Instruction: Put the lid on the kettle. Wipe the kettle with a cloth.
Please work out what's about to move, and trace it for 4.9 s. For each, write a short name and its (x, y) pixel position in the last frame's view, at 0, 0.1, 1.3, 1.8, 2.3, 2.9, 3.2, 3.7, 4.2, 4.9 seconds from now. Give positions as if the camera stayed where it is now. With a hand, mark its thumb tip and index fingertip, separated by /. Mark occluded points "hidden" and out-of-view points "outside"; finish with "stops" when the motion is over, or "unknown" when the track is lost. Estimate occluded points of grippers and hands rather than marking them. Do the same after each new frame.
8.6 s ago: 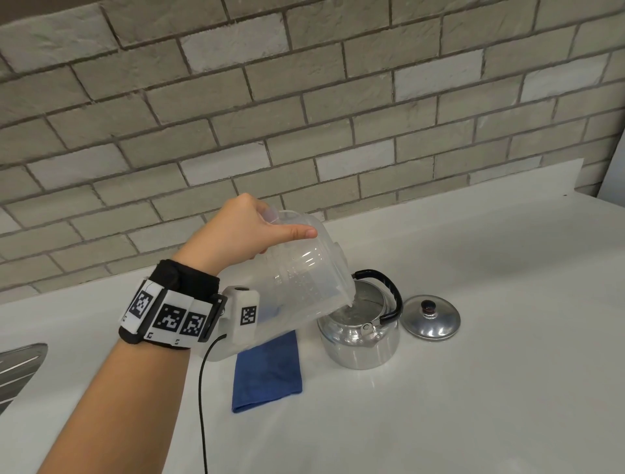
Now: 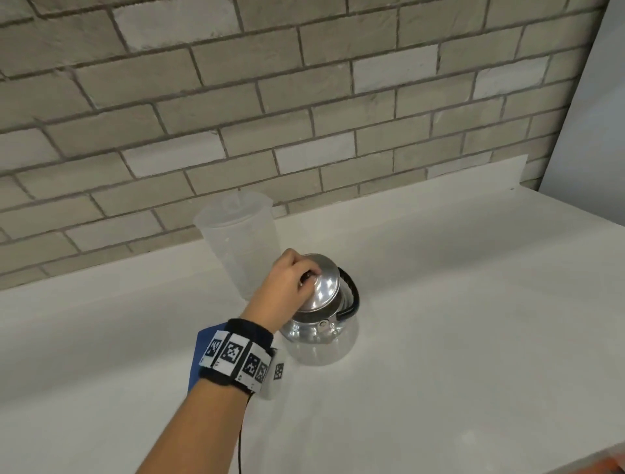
silver kettle with black handle: (321, 327) (321, 327) (321, 327) (321, 327) (322, 326) (320, 325) (311, 320) (313, 323) (312, 321) (312, 317)
blue cloth: (203, 354) (203, 354) (203, 354) (223, 362) (266, 326) (285, 324) (279, 311) (272, 319) (279, 320) (270, 310)

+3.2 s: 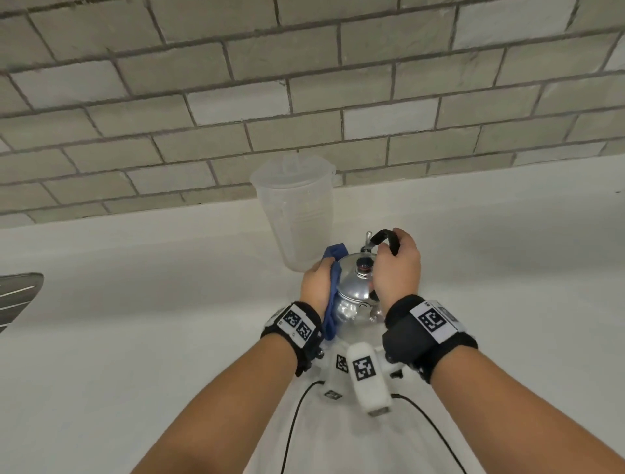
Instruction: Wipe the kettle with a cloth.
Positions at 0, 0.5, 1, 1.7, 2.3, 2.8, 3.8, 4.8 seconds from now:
silver kettle with black handle: (359, 303) (364, 308) (361, 304) (359, 298) (363, 308) (368, 312) (355, 309) (364, 300)
silver kettle lid with black knob: (360, 275) (359, 273) (359, 271) (358, 268) (363, 278) (364, 280) (340, 277) hidden
blue cloth: (333, 289) (323, 296) (331, 299) (321, 286) (323, 279) (328, 301) (303, 304) (312, 311)
left hand: (334, 259)/(341, 267) (327, 261)/(334, 264) (317, 261)/(325, 263) (317, 259)/(329, 262) (341, 255)/(350, 258) (328, 269)/(338, 269) (307, 277)/(322, 281) (291, 272)/(313, 268)
right hand: (389, 242)/(398, 225) (364, 289)/(361, 263) (317, 265)/(339, 255) (376, 227)/(371, 241) (396, 248)/(388, 255) (395, 264)/(389, 249) (323, 287)/(353, 268) (342, 243)/(358, 240)

